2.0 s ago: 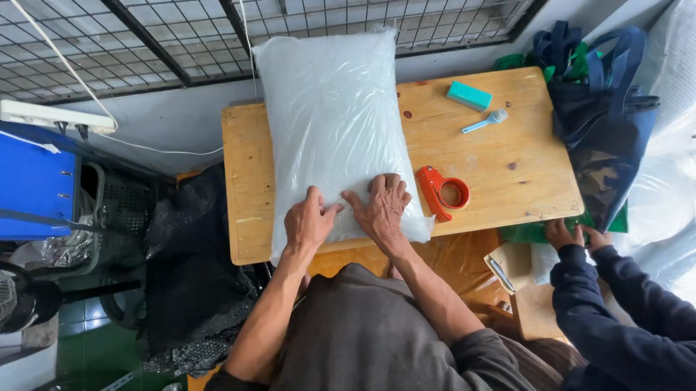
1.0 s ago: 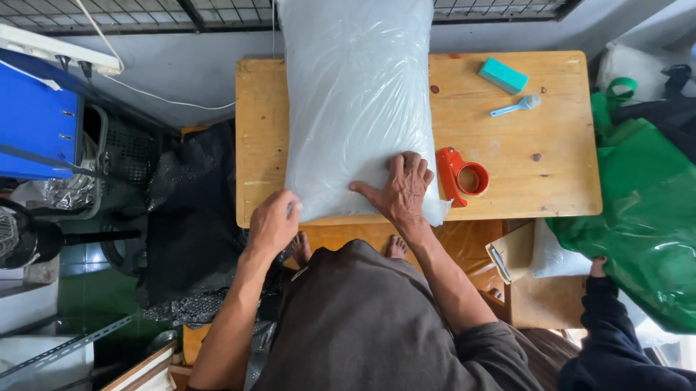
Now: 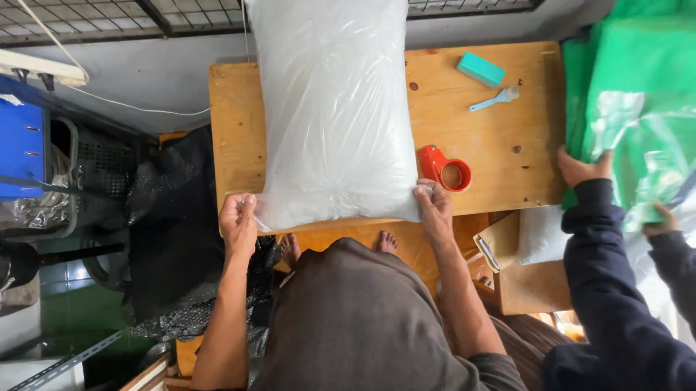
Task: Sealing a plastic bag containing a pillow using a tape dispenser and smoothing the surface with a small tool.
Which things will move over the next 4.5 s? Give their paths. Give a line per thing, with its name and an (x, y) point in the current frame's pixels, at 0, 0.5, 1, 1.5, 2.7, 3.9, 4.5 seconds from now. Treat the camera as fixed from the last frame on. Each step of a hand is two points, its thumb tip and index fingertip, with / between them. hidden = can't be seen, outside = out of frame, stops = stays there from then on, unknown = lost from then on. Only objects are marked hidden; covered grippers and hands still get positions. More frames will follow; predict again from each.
red tape dispenser: (444, 171) (444, 171) (442, 169) (460, 174) (335, 247) (347, 248) (471, 164)
left hand: (250, 196)/(252, 196) (261, 188)/(266, 192) (269, 188)/(270, 195) (251, 201)/(253, 203) (302, 214)/(301, 199) (335, 240)/(331, 225) (228, 221)/(271, 185)
right hand: (418, 186)/(418, 183) (419, 177)/(417, 185) (427, 177)/(433, 182) (446, 180)/(460, 187) (332, 270)/(342, 256) (327, 279)/(343, 262) (451, 175)/(466, 177)

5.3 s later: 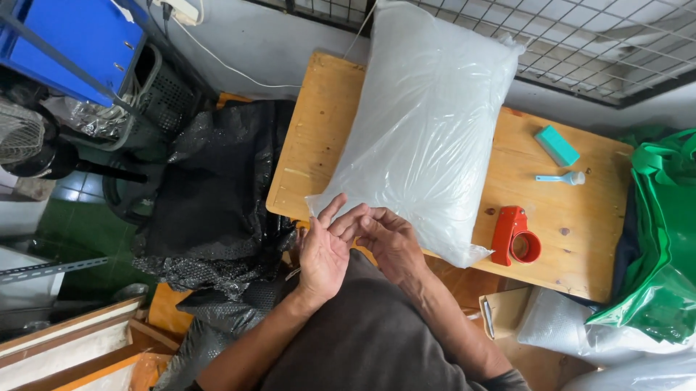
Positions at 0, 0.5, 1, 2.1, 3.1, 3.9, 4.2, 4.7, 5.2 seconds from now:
white pillow in clear plastic bag: (424, 136) (424, 136) (424, 136) (420, 125) (410, 116) (413, 120) (415, 119) (421, 121) (424, 123)
left hand: (310, 218)/(342, 193) (300, 202)/(332, 176) (304, 199)/(310, 158) (317, 195)/(311, 190) (316, 189)/(325, 191) (324, 186)/(322, 191) (331, 190)/(325, 195) (318, 185)/(317, 194) (337, 192)/(329, 194)
right hand: (359, 218)/(360, 218) (347, 197)/(349, 200) (334, 193)/(337, 200) (368, 163)/(375, 157) (304, 182)/(312, 172) (313, 181)/(312, 174) (313, 192)/(309, 181) (337, 194)/(331, 182) (327, 191)/(330, 183)

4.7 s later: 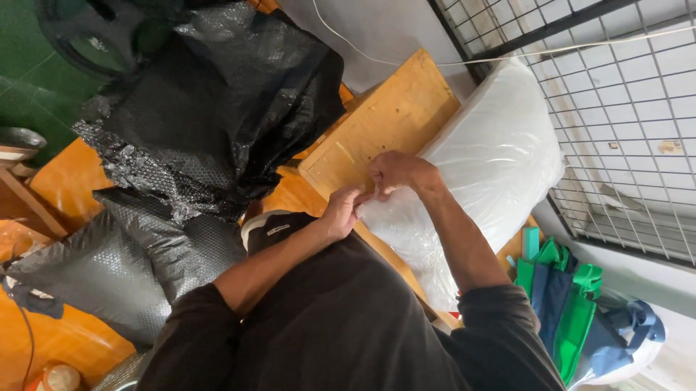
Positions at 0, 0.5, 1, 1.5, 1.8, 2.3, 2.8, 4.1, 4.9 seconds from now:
white pillow in clear plastic bag: (481, 179) (482, 183) (488, 179) (493, 179) (494, 183) (500, 185) (495, 185) (489, 184) (495, 183)
left hand: (371, 183)/(361, 188) (376, 194)/(366, 191) (375, 197)/(386, 186) (386, 204)/(384, 194) (385, 206)/(382, 196) (388, 208)/(394, 196) (403, 195)/(396, 196) (392, 190)/(380, 197) (410, 187)/(392, 204)
right hand: (383, 201)/(383, 186) (384, 198)/(390, 192) (390, 196)/(391, 184) (391, 202)/(393, 187) (393, 200)/(394, 197) (461, 204)/(477, 193) (477, 217)/(515, 227) (490, 229)/(519, 239) (497, 223)/(519, 235)

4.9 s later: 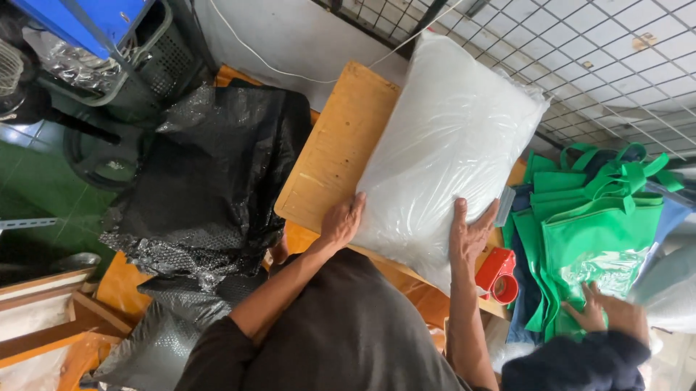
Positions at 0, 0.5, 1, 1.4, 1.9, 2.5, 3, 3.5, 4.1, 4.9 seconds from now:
white pillow in clear plastic bag: (448, 157) (449, 159) (473, 177) (495, 185) (463, 170) (449, 157) stops
red tape dispenser: (497, 276) (497, 276) (497, 276) (497, 276) (511, 272) (530, 311) (479, 308) (470, 313) (467, 317) (519, 291)
left hand: (365, 193)/(363, 213) (369, 190)/(357, 201) (384, 200)/(366, 172) (488, 323)/(508, 291) (479, 277)/(480, 261) (521, 267)/(500, 261) (510, 274)/(500, 270) (496, 283)/(492, 274) (520, 303)/(531, 279) (570, 304)/(567, 270)
right hand: (463, 196)/(498, 199) (461, 195)/(501, 198) (525, 283)/(514, 279) (483, 294)/(486, 292) (499, 271)/(516, 284) (543, 316)/(538, 314) (490, 322)/(486, 317) (463, 334)/(474, 328) (458, 338)/(465, 337) (498, 289)/(519, 300)

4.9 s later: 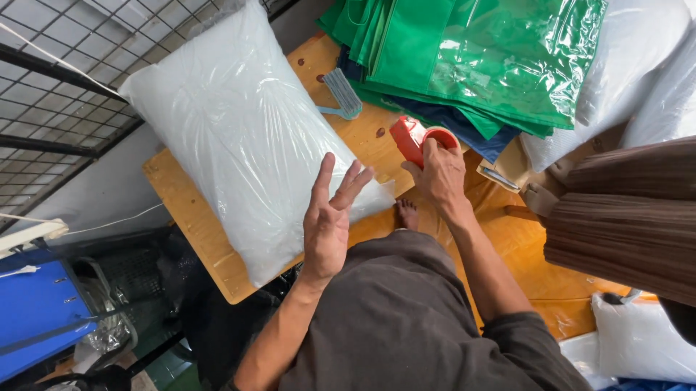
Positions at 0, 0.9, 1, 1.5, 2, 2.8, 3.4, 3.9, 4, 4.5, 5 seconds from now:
white pillow in clear plastic bag: (245, 141) (245, 141) (245, 141) (245, 139) (241, 132) (242, 128) (240, 126) (241, 127) (241, 127) (248, 137) (249, 144)
left hand: (323, 206)/(328, 155) (370, 232)/(355, 163) (403, 237)/(375, 168) (383, 197)/(375, 181) (374, 176)/(370, 160) (364, 164)/(360, 168) (366, 182)/(364, 171) (368, 167)/(369, 161) (358, 159)/(355, 149) (246, 179)/(200, 189) (239, 189)/(197, 199)
right hand: (403, 164)/(424, 152) (382, 186)/(391, 170) (388, 186)/(399, 171) (426, 182)/(446, 155) (400, 177)/(414, 161) (369, 177)/(387, 163) (369, 180)/(379, 178) (360, 182)/(356, 175) (349, 189)/(356, 171) (339, 184)/(354, 193) (348, 186)/(352, 190)

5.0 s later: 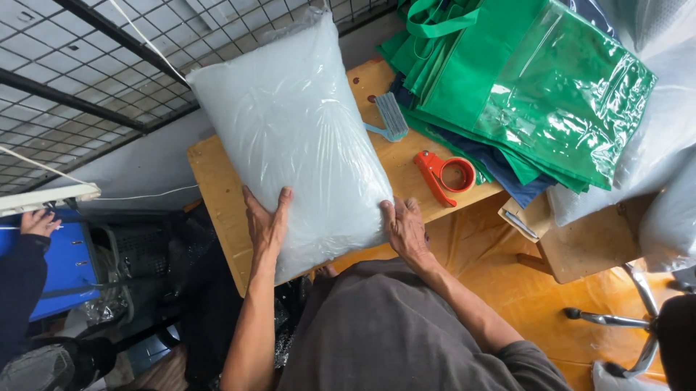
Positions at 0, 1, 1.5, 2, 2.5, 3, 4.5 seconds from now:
white pillow in clear plastic bag: (294, 147) (298, 152) (304, 167) (292, 173) (299, 169) stops
red tape dispenser: (446, 175) (446, 175) (446, 175) (446, 175) (449, 173) (453, 146) (484, 122)
teal rectangular box: (391, 115) (391, 115) (391, 115) (391, 115) (391, 115) (391, 115) (407, 88)
left hand: (288, 186)/(243, 188) (271, 190)/(243, 188) (299, 214)/(262, 213) (315, 227)/(285, 237) (324, 216)/(302, 229) (329, 223)/(316, 227) (333, 215)/(319, 231)
right hand: (385, 203)/(387, 207) (387, 206)/(389, 201) (410, 192)/(415, 204) (373, 149)/(403, 146) (434, 201)/(450, 183) (438, 159)/(444, 162) (407, 71)/(418, 89)

